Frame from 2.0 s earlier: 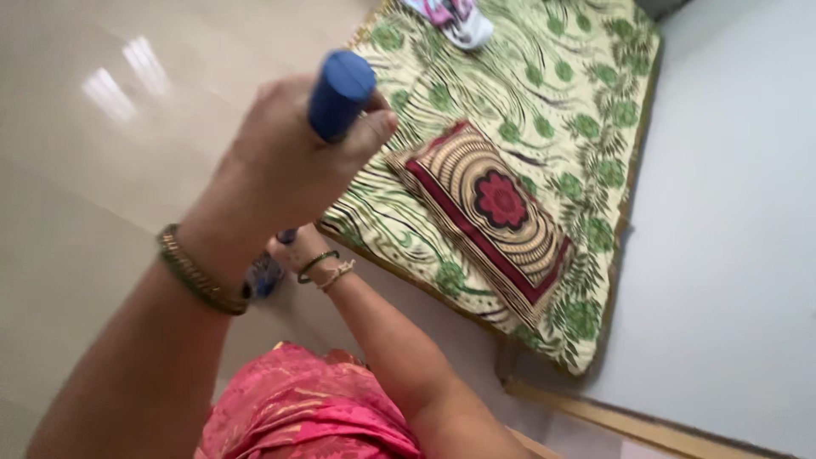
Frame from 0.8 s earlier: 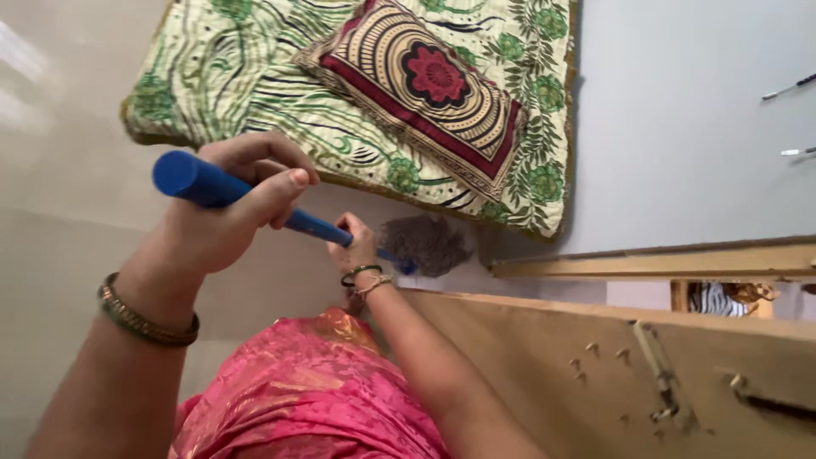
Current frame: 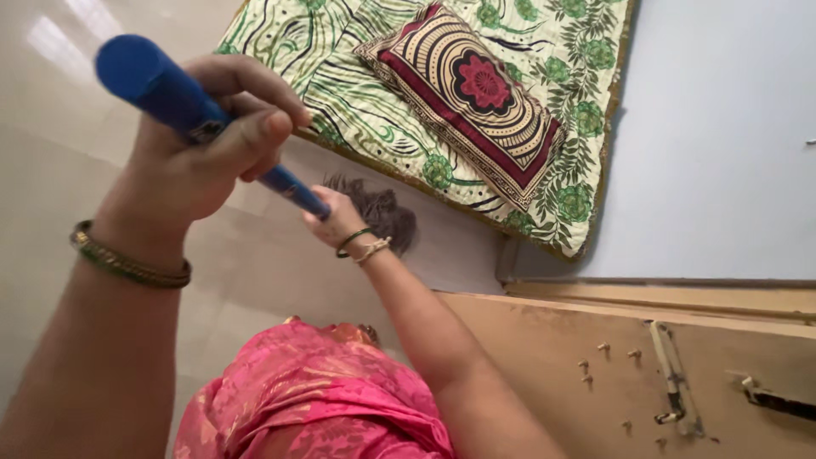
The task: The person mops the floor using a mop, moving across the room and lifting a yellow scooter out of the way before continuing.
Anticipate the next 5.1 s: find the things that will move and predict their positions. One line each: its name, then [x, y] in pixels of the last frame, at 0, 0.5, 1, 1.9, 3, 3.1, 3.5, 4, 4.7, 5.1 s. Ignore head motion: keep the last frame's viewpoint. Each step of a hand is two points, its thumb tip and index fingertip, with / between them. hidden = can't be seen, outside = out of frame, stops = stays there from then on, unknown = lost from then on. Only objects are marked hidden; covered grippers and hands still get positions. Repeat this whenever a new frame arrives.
blue-handled string mop: [303, 196] [370, 240] [277, 278] [408, 275] [436, 205] [438, 200] [400, 192] [351, 187] [359, 161] [365, 196]
left hand: [282, 123]/[291, 120] [288, 184]/[292, 176] [149, 251]/[163, 240] [298, 368]/[300, 366] [393, 250]/[387, 261] [393, 247]/[387, 257] [372, 234]/[373, 249] [347, 261]/[353, 274] [348, 221]/[353, 240] [318, 266]/[317, 285]
right hand: [304, 214]/[304, 205] [377, 246]/[379, 238] [232, 294]/[236, 282] [372, 305]/[367, 308] [410, 231]/[432, 226] [411, 227]/[434, 222] [389, 211]/[409, 200] [341, 220]/[358, 200] [360, 188]/[365, 166] [356, 236]/[354, 219]

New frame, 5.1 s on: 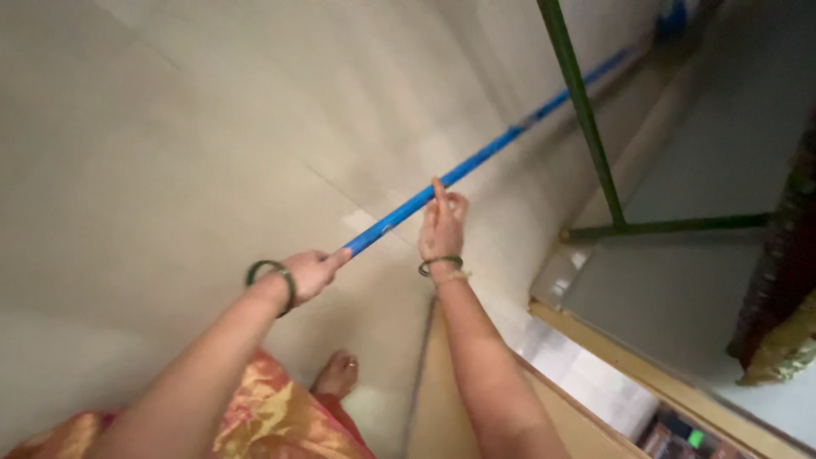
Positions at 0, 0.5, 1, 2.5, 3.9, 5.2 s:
blue-handled string mop: [495, 145] [434, 130] [252, 64] outside hidden hidden
left hand: [348, 251]/[329, 281] [231, 253]/[219, 270] [0, 453]/outside unknown
right hand: [429, 209]/[441, 175] [378, 167]/[368, 153] [160, 194]/[133, 170] [537, 441]/[554, 402] unknown

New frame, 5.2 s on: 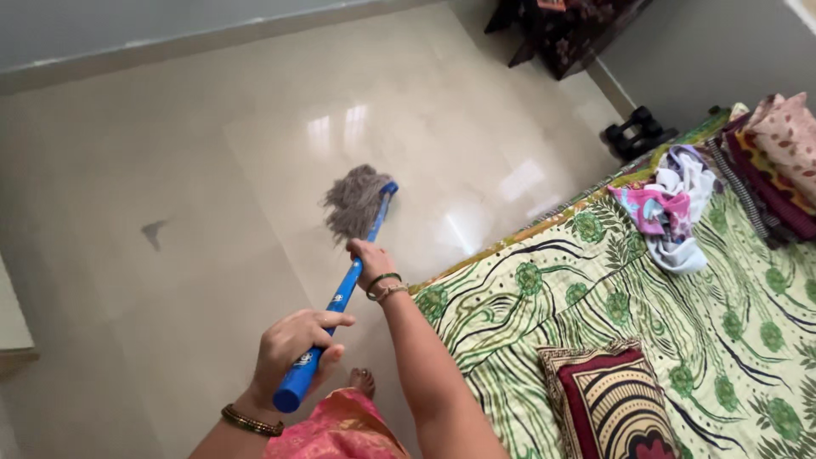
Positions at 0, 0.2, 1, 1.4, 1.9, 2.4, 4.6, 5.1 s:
blue-handled string mop: [356, 268] [397, 237] [425, 261] [343, 290] [247, 338] [369, 255] outside outside
left hand: [347, 341]/[326, 345] [388, 299]/[379, 297] [395, 275]/[401, 273] [338, 353]/[335, 343] [233, 441]/[234, 430] [347, 280]/[351, 278] outside outside
right hand: [358, 264]/[350, 251] [393, 241]/[384, 230] [427, 266]/[425, 253] [341, 282]/[343, 275] [250, 324]/[248, 316] [358, 259]/[361, 254] outside outside

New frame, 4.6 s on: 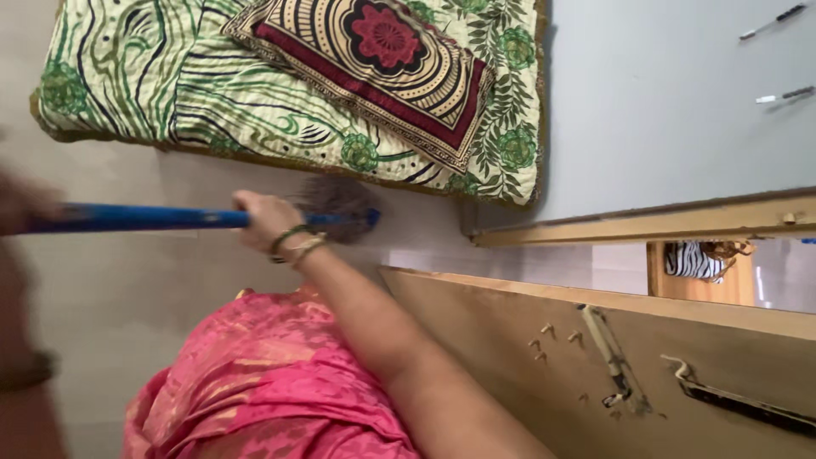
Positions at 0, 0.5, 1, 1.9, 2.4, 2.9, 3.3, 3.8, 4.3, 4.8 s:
blue-handled string mop: [217, 219] [398, 191] [416, 159] [556, 219] [555, 231] [526, 204] [493, 156] [378, 229] [360, 327] [375, 269]
wooden door: [612, 370] [612, 370] [612, 370] outside outside [696, 341] [696, 341] hidden hidden hidden
left hand: [62, 184]/[75, 171] [394, 144]/[404, 143] [429, 55]/[435, 65] [619, 189]/[649, 187] [614, 204]/[637, 206] [641, 166]/[644, 172] [667, 99]/[668, 113] [557, 178]/[561, 176] [504, 333]/[509, 313] [444, 311]/[430, 288]
right hand: [236, 227]/[241, 214] [405, 194]/[410, 191] [417, 177]/[425, 178] [435, 263]/[452, 278] [383, 302]/[394, 322] [486, 218]/[520, 212] [513, 169]/[506, 167] [407, 193]/[403, 183] [320, 278]/[311, 264] [373, 273]/[369, 262]

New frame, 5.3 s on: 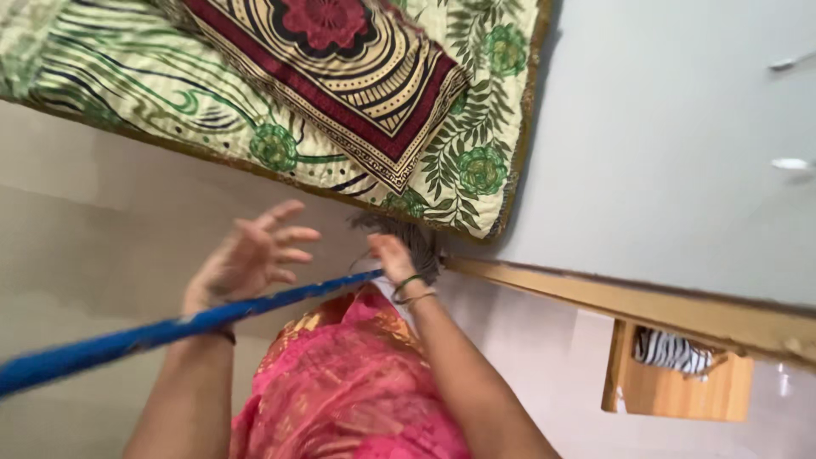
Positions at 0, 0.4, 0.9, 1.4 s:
cot with green floral cover: [281, 77] [349, 119] [370, 126] [403, 125]
left hand: [232, 224]/[296, 209] [361, 235]/[360, 238] [344, 195]/[362, 195] [331, 188]/[346, 187]
right hand: [376, 238]/[371, 238] [492, 229]/[472, 224] [502, 220]/[484, 204] [486, 219]/[465, 211]

